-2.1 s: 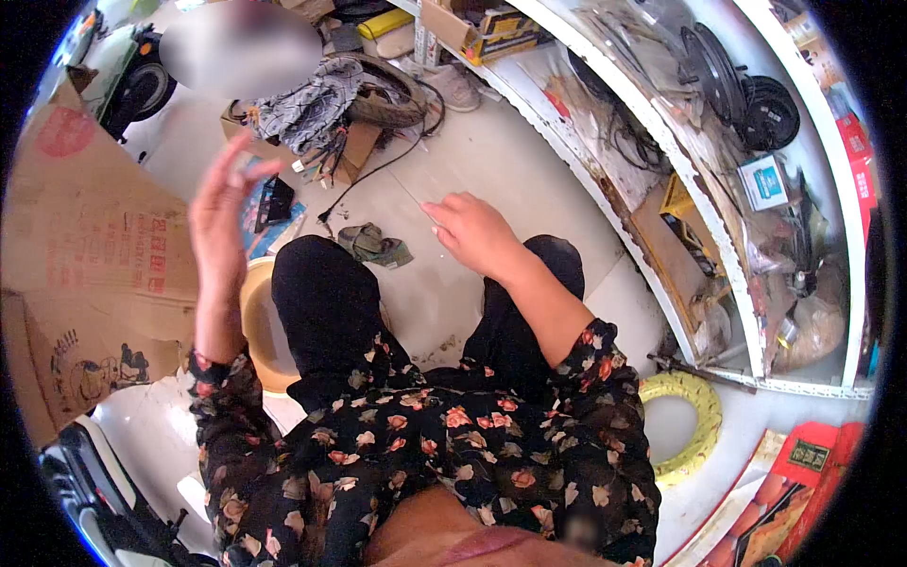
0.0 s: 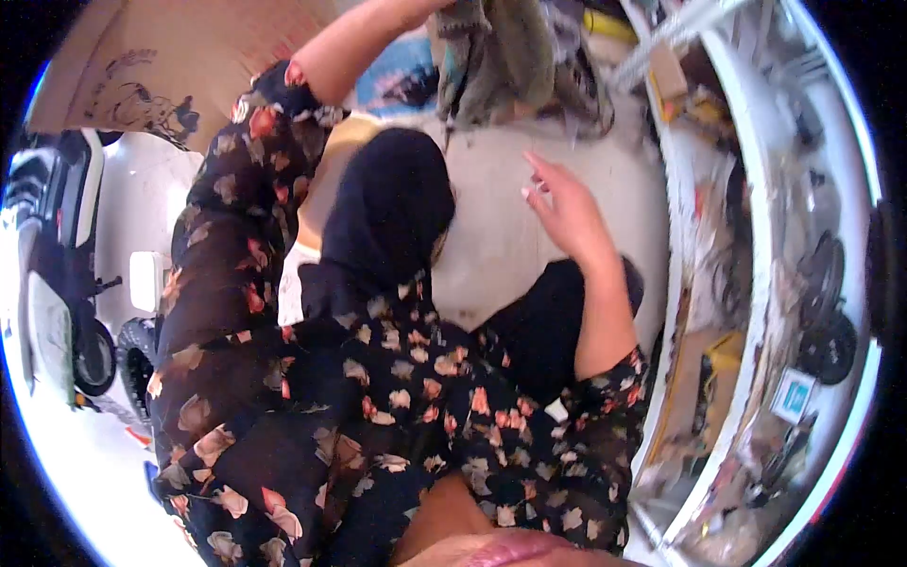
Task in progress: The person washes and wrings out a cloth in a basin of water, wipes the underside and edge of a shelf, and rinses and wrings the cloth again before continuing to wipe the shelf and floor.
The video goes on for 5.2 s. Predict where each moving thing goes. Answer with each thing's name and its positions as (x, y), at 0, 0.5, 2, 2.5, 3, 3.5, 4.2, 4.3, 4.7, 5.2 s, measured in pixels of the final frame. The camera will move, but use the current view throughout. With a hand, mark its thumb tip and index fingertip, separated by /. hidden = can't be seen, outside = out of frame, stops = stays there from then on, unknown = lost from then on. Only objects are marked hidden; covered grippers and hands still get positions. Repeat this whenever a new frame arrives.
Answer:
olive green striped cloth: (493, 57) (298, 111) (360, 166) (342, 177) (370, 198) (376, 172) (344, 176) (349, 173) (360, 197) (369, 166)
left hand: outside (302, 54)/(311, 64) (375, 158)/(349, 152) (318, 161)/(309, 166) (353, 219)/(348, 201) (381, 168)/(368, 153) (331, 147)/(323, 159) (327, 159)/(318, 164) (334, 210)/(332, 197) (381, 160)/(361, 151)
right hand: (528, 192)/(531, 154) (358, 50)/(373, 31) (327, 191)/(337, 183) (356, 153)/(358, 166) (385, 158)/(404, 167) (369, 146)/(349, 152) (362, 147)/(361, 157) (378, 146)/(381, 156) (379, 160)/(394, 172) (370, 149)/(351, 155)

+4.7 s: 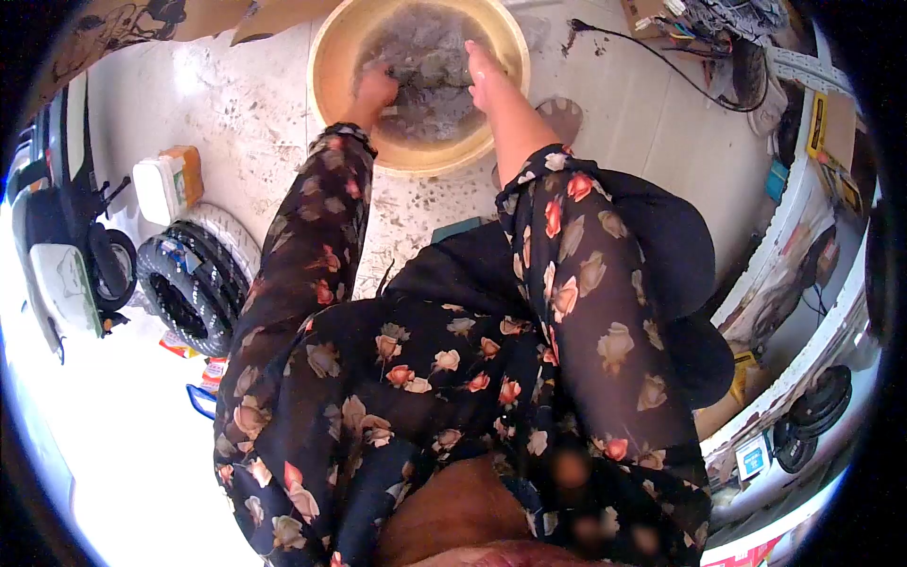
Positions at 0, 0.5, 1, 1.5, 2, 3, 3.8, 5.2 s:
olive green striped cloth: (431, 74) (452, 59) (428, 55) (410, 58) (393, 67) (361, 52) (427, 62) (438, 65)
left hand: (395, 82)/(394, 65) (473, 66)/(444, 46) (416, 20)/(405, 18) (392, 55)/(390, 62) (360, 50)/(358, 58) (229, 81)/(236, 88) (401, 89)/(387, 70) (412, 89)/(397, 64)
right hand: (465, 42)/(481, 54) (453, 29)/(426, 34) (444, 30)/(436, 36) (407, 25)/(416, 9) (399, 23)/(403, 9) outside (459, 39)/(492, 37) (468, 37)/(476, 49)

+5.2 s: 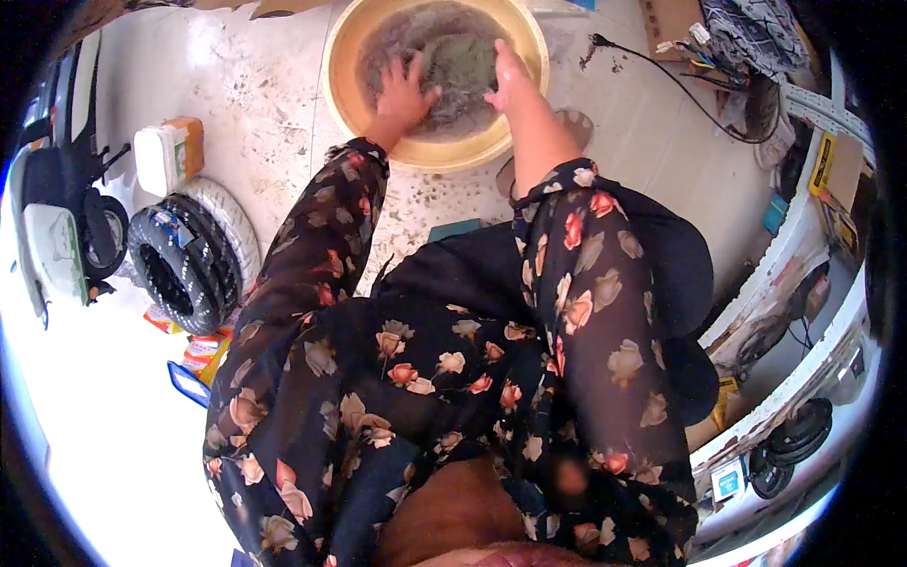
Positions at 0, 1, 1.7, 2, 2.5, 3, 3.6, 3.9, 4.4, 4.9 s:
olive green striped cloth: (459, 64) (462, 45) (451, 75) (450, 75) (391, 32) (424, 38) (386, 48) (363, 60) (402, 54) (382, 44)
left hand: (430, 84)/(418, 57) (469, 40)/(454, 36) (427, 64)/(412, 33) (427, 85)/(432, 60) (340, 21)/(349, 3) (419, 69)/(408, 32) (361, 12)/(395, 11) (401, 6)/(411, 2) (425, 16)/(431, 18) (380, 13)/outside
right hand: (495, 40)/(500, 52) (476, 25)/(452, 25) (485, 59)/(476, 63) (474, 32)/(474, 35) (438, 10)/(407, 29) (439, 4)/(403, 19) (382, 21)/(376, 23) (334, 54)/(340, 55) (379, 62)/(396, 68) (393, 43)/(398, 60)

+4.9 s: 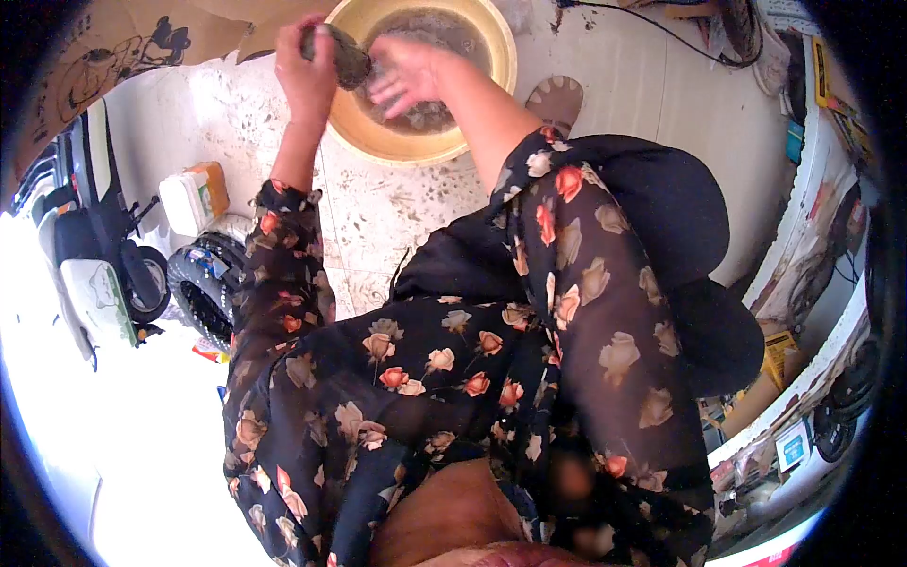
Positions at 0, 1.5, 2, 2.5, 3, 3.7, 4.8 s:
olive green striped cloth: (340, 57) (354, 22) outside (858, 243) (678, 348) (702, 325) (791, 346)
left hand: (329, 30)/(321, 18) (333, 6)/(367, 4) outside unknown
right hand: (351, 53)/(369, 68) (344, 37)/(376, 22) outside unknown

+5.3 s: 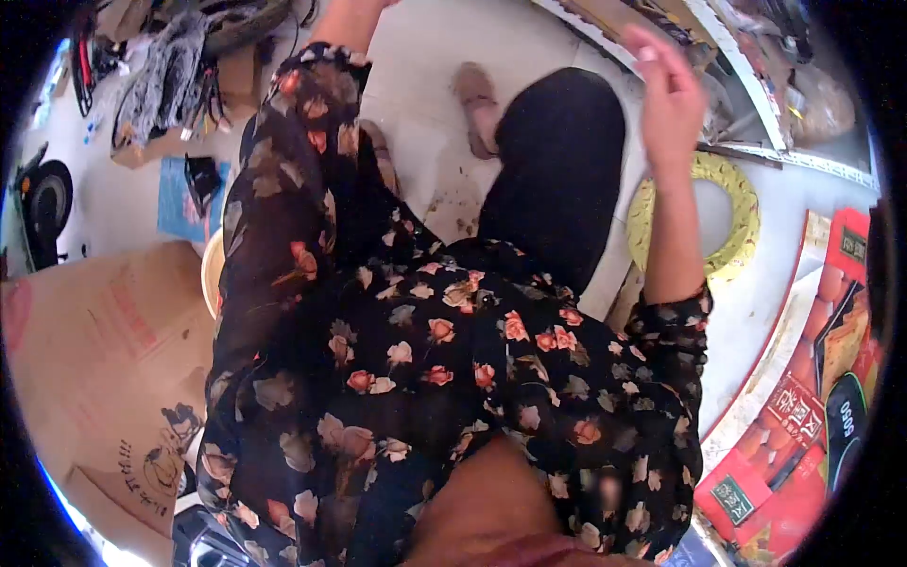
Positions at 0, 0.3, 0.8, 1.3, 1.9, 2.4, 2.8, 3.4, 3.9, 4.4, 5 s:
olive green striped cloth: (496, 6) (503, 23) (511, 43) (605, 69) (607, 74) (603, 70) (598, 74) (597, 76) (654, 114) (639, 107) (628, 92)

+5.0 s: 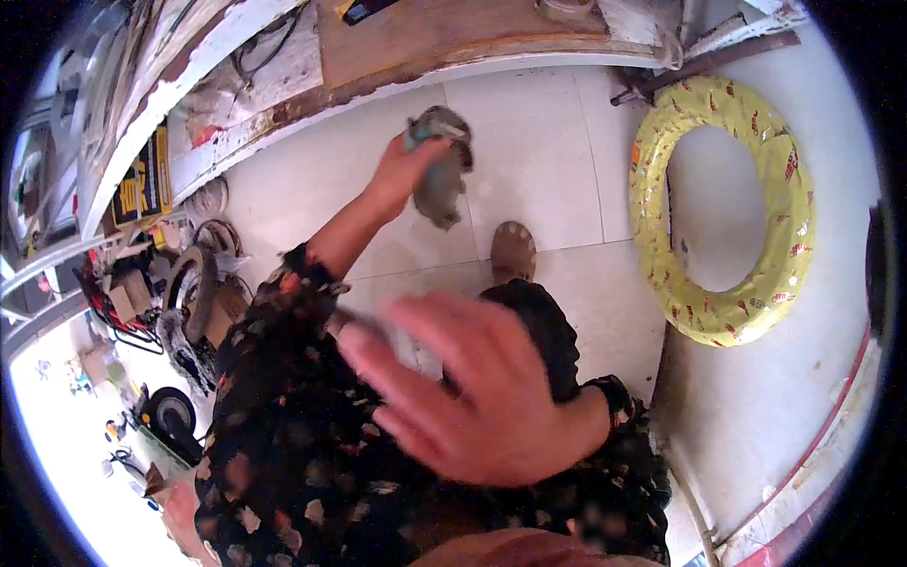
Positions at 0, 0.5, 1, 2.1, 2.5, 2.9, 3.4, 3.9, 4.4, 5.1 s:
olive green striped cloth: (441, 163) (335, 216) (278, 307) (626, 130) (587, 115) (466, 107) (527, 79) (444, 107) (438, 100) (514, 99)
left hand: (446, 137)/(451, 136) (287, 246)/(296, 219) (193, 311)/(219, 273) (225, 280)/(237, 265) (220, 283)/(234, 270) (234, 270)/(250, 253) (225, 288)/(241, 271) (219, 277)/(236, 257) (223, 304)/(233, 279) (231, 281)/(245, 259)
right hand: (406, 394)/(373, 319) (379, 229)/(368, 184) (277, 230)/(272, 226) (650, 70)/(655, 67) (597, 64)/(604, 55) (486, 78)/(489, 59) (464, 75)/(466, 68) (484, 77)/(476, 61) (366, 97)/(368, 85) (581, 66)/(585, 56)

